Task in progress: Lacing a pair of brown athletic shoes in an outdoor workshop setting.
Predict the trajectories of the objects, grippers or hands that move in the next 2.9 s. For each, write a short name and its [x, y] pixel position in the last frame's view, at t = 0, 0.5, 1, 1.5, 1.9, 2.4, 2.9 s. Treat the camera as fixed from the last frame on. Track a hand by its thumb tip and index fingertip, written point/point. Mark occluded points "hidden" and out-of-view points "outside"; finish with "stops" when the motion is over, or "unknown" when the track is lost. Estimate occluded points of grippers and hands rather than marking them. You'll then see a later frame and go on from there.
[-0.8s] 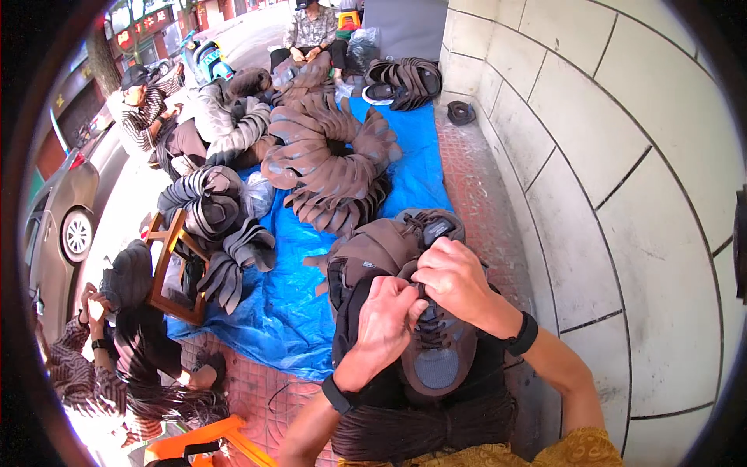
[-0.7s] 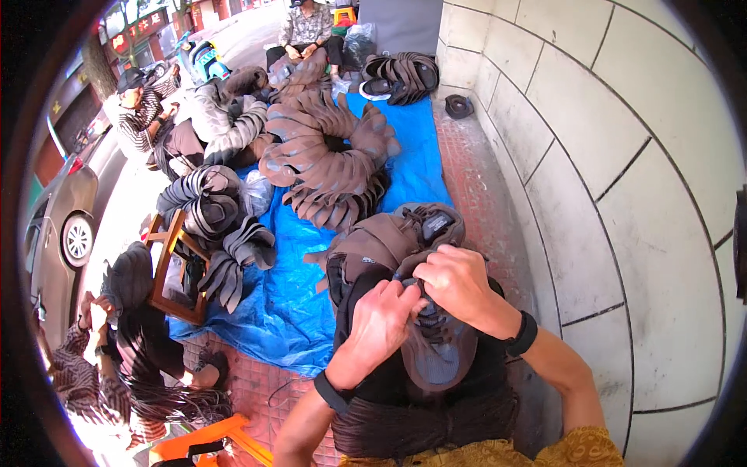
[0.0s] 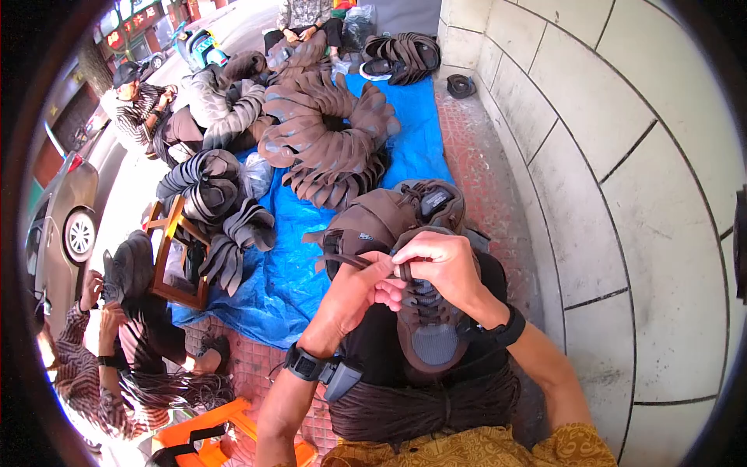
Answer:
brown athletic shoe upper: [431, 313] [440, 308] [444, 298] [444, 298] [446, 287] [389, 255] [374, 230]
dark brown shoelace: [405, 273] [426, 269] [441, 286] [432, 292] [430, 297] [360, 267] hidden
nested stack of brown shoe uppers: [379, 216] [379, 216] [379, 216] [379, 216] [393, 206] [412, 191] [396, 193]
left hand: [389, 260]/[395, 266] [410, 239]/[423, 248] [456, 259]/[457, 244] [349, 240]/[343, 211] [353, 203]/[351, 197] [381, 192]/[369, 175] [343, 220]/[353, 188]
right hand: [409, 265]/[401, 256] [433, 248]/[420, 227] [459, 242]/[446, 213] [479, 266]/[476, 238] [462, 265]/[453, 249] [384, 223]/[389, 207] [409, 224]/[414, 192]

